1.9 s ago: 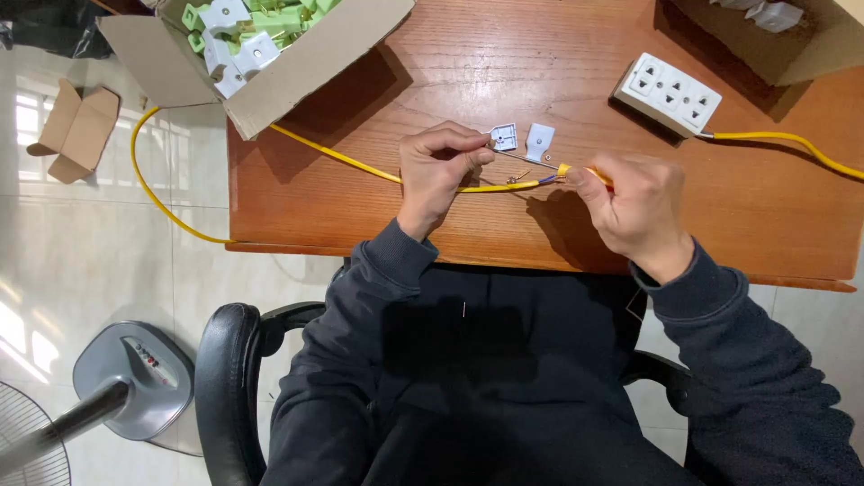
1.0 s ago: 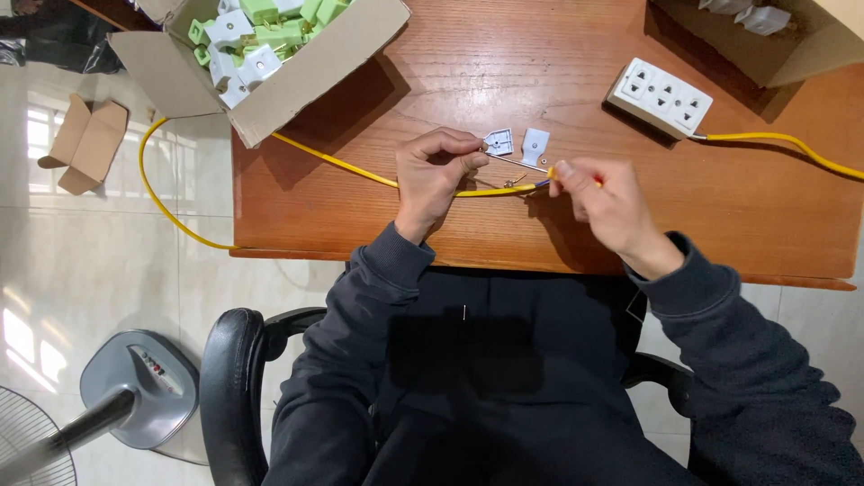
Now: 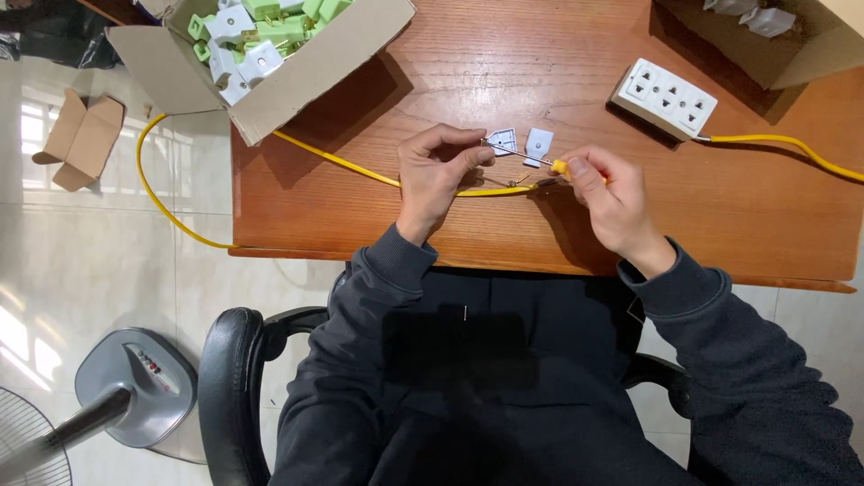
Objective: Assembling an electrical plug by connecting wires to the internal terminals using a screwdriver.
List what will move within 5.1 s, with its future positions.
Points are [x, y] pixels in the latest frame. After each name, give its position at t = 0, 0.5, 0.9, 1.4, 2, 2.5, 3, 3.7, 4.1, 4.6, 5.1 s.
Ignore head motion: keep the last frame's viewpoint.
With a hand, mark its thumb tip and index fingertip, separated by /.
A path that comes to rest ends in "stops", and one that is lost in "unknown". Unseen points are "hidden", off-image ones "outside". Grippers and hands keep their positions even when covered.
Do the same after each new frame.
yellow and red screwdriver: [558, 166] [565, 171] [567, 167] [561, 174] [569, 166] [607, 141] [619, 128] [620, 130] [593, 175] [599, 183] [595, 185]
brass plug pin: [486, 142] [492, 148] [496, 150] [493, 148] [498, 146] [486, 130] [474, 115] stops
brass plug pin: [520, 180] [520, 180] [520, 180] [520, 180] [520, 180] [520, 180] [520, 180] [518, 173] [516, 169] [510, 173] [510, 165]
left hand: [499, 152]/[485, 129] [503, 158]/[491, 136] [504, 160]/[497, 140] [502, 157]/[495, 138] [507, 154]/[501, 133] [480, 116]/[482, 103] [507, 142]/[506, 130] [504, 181]/[509, 167] [523, 178]/[517, 156] [507, 181]/[504, 159] [511, 173]/[510, 158]
right hand: [575, 155]/[555, 164] [564, 174]/[570, 164] [572, 165]/[566, 147] [556, 193]/[570, 165] [568, 159]/[571, 182] [610, 131]/[606, 158] [625, 121]/[617, 143] [628, 123]/[618, 143] [595, 167]/[588, 180] [604, 177]/[595, 185] [598, 182]/[593, 189]

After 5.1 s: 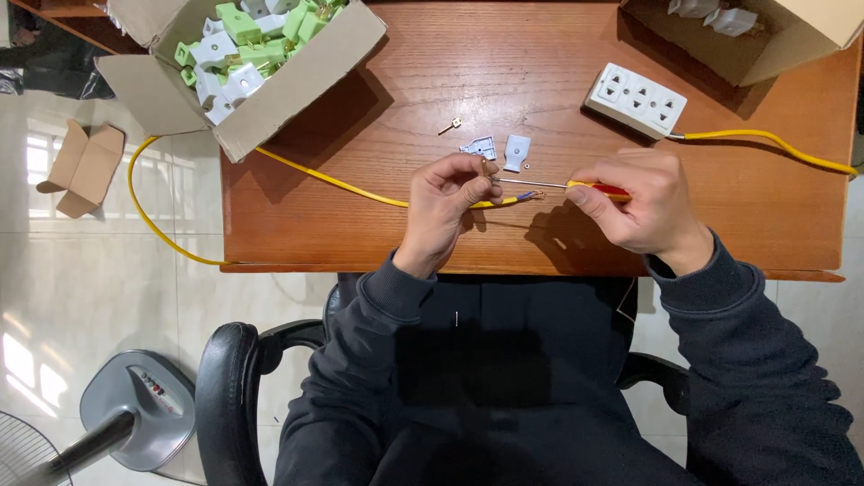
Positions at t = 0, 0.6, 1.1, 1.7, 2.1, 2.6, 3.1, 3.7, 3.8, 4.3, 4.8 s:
yellow and red screwdriver: [568, 186] [564, 191] [568, 190] [577, 181] [578, 181] [579, 192] [587, 200] [580, 212] [583, 212] [583, 194] [583, 183]
brass plug pin: [487, 171] [492, 177] [487, 180] [505, 194] [491, 187] [480, 193] [496, 203] [503, 205] [516, 214] [508, 199] [506, 195]
left hand: [489, 179]/[488, 165] [500, 189]/[486, 169] [503, 191]/[487, 169] [512, 202]/[500, 196] [494, 192]/[488, 180] [496, 204]/[489, 187] [504, 212]/[492, 209] [509, 212]/[490, 217] [516, 213]/[501, 221] [512, 201]/[501, 206] [508, 194]/[496, 207]
right hand: [571, 183]/[568, 191] [566, 186]/[566, 198] [571, 190]/[568, 196] [578, 181]/[592, 172] [602, 164]/[590, 169] [604, 183]/[592, 182] [605, 190]/[599, 193] [571, 255]/[578, 208] [581, 212]/[588, 209] [596, 193]/[595, 179] [607, 175]/[587, 153]

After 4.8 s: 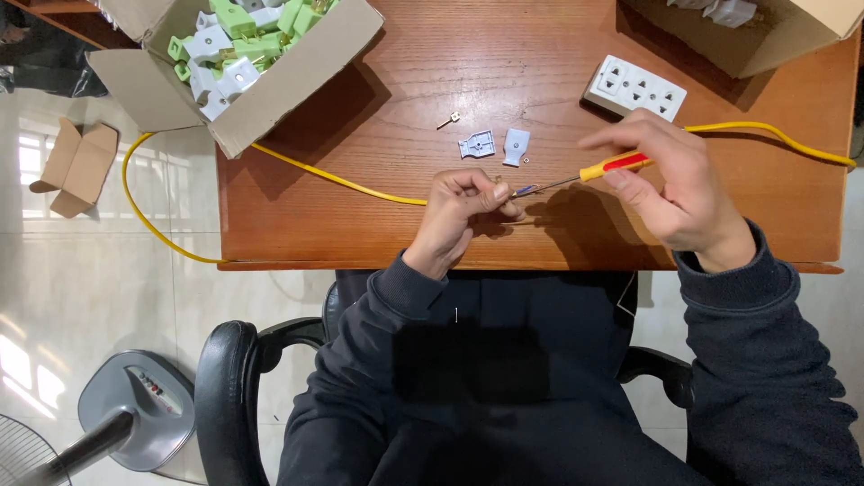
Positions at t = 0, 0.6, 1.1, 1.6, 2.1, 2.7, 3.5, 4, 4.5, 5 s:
yellow and red screwdriver: [583, 175] [588, 177] [586, 169] [592, 172] [601, 132] [567, 125] [532, 112] stops
brass plug pin: [505, 189] [504, 191] [506, 194] [511, 200] [492, 176] [490, 182] [505, 184] [513, 196] [515, 205] [523, 242]
left hand: [507, 188]/[495, 201] [507, 188]/[497, 204] [510, 187]/[500, 203] [513, 186]/[501, 204] [504, 178]/[492, 189] [479, 167]/[482, 176] [497, 187]/[501, 174] [516, 204]/[508, 192] [507, 199]/[514, 205] [530, 250]/[526, 239]
right hand: [607, 167]/[587, 145] [613, 153]/[591, 140] [599, 168]/[584, 140] [609, 143]/[590, 145] [612, 126]/[601, 121] [571, 138]/[558, 109] [496, 196]/[502, 174] [506, 197]/[511, 190] [508, 207]/[511, 197] [516, 247]/[507, 220]

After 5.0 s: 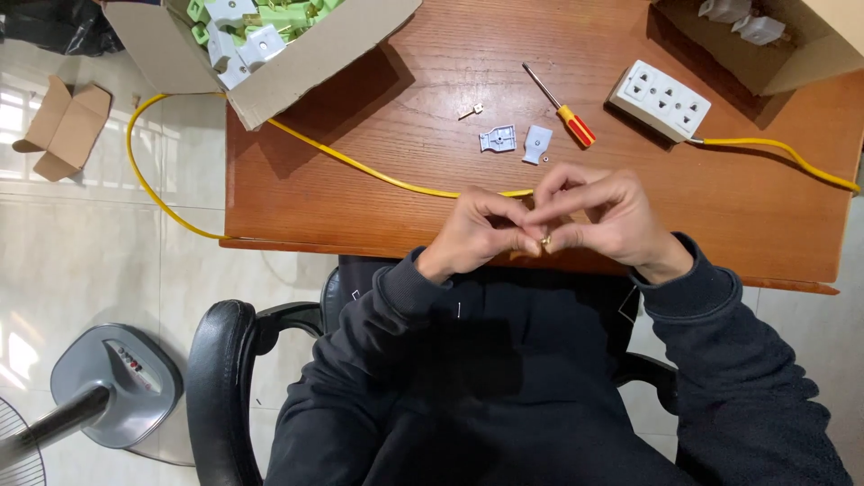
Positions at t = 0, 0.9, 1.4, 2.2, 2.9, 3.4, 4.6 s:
brass plug pin: [471, 111] [474, 111] [532, 158] [534, 182] [562, 186] [556, 189] [547, 191]
brass plug pin: [544, 242] [554, 149] [556, 150] stops
left hand: [549, 250]/[546, 239] [466, 116]/[460, 116] [535, 167]/[528, 152] [536, 189]/[531, 181] [539, 194]/[542, 188] stops
right hand: [537, 245]/[531, 218] [558, 145]/[568, 142] [523, 176]/[531, 148] [529, 186]/[532, 172] [566, 184]/[564, 184] [556, 188]/[559, 189] [547, 191]/[553, 193]

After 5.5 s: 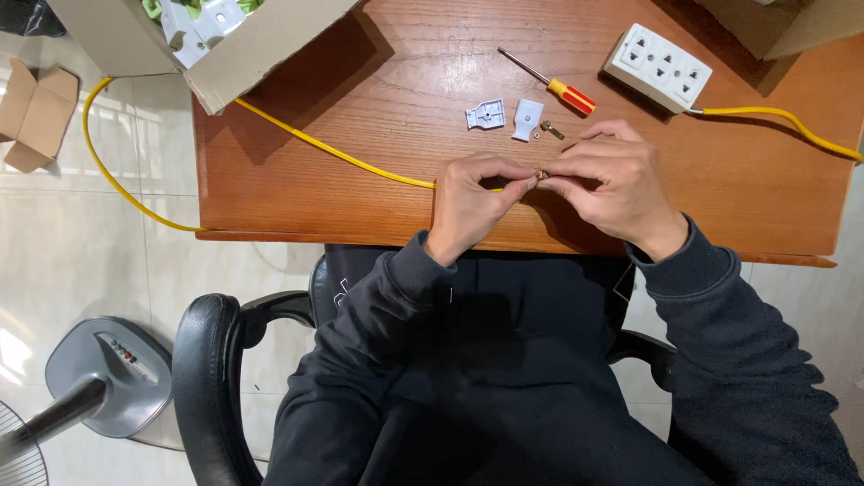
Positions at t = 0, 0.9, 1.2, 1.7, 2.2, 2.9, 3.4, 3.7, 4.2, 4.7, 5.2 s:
yellow and red screwdriver: [552, 85] [552, 85] [552, 85] [552, 85] [552, 85] [552, 85] [552, 85] [552, 85] [551, 84] [570, 92] [570, 172]
left hand: [533, 180]/[536, 171] [523, 173]/[530, 180] [523, 173]/[527, 181] [526, 173]/[534, 176] [520, 181]/[528, 187] [531, 181]/[528, 187] [524, 179]/[534, 171] [525, 179]/[532, 173] [528, 175]/[532, 168] [525, 175]/[526, 169] [516, 169]/[523, 169]
right hand: [543, 176]/[542, 173] [544, 173]/[544, 166] [542, 171]/[544, 170] [550, 161]/[547, 172] [546, 174]/[529, 146] [553, 172]/[522, 159] [550, 166]/[536, 137] [546, 168]/[538, 138] [575, 119]/[573, 103] [581, 99]/[581, 89] [581, 170]/[581, 165]

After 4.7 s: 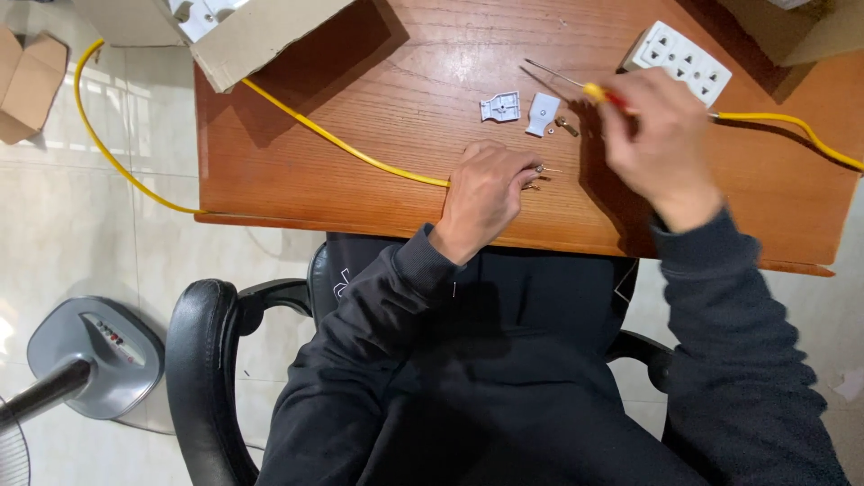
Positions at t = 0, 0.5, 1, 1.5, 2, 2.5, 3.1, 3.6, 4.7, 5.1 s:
yellow and red screwdriver: [589, 89] [587, 172] [584, 174] [574, 179] [572, 169] [563, 169] [571, 163] [587, 162] [589, 148] [577, 144]
left hand: [536, 172]/[538, 166] [527, 165]/[535, 166] [526, 163]/[533, 167] [523, 162]/[533, 166] [500, 168]/[529, 165] [521, 163]/[520, 168] [518, 166]/[520, 171] [514, 168]/[516, 175] [510, 168]/[514, 178] [507, 170]/[515, 178]
right hand: [599, 97]/[599, 86] [599, 170]/[598, 165] [615, 163]/[595, 171] [587, 173]/[584, 190] [576, 160]/[556, 137] [608, 158]/[555, 154] [568, 168]/[577, 143] [579, 147]/[631, 157] [597, 154]/[599, 112] [583, 138]/[608, 121]

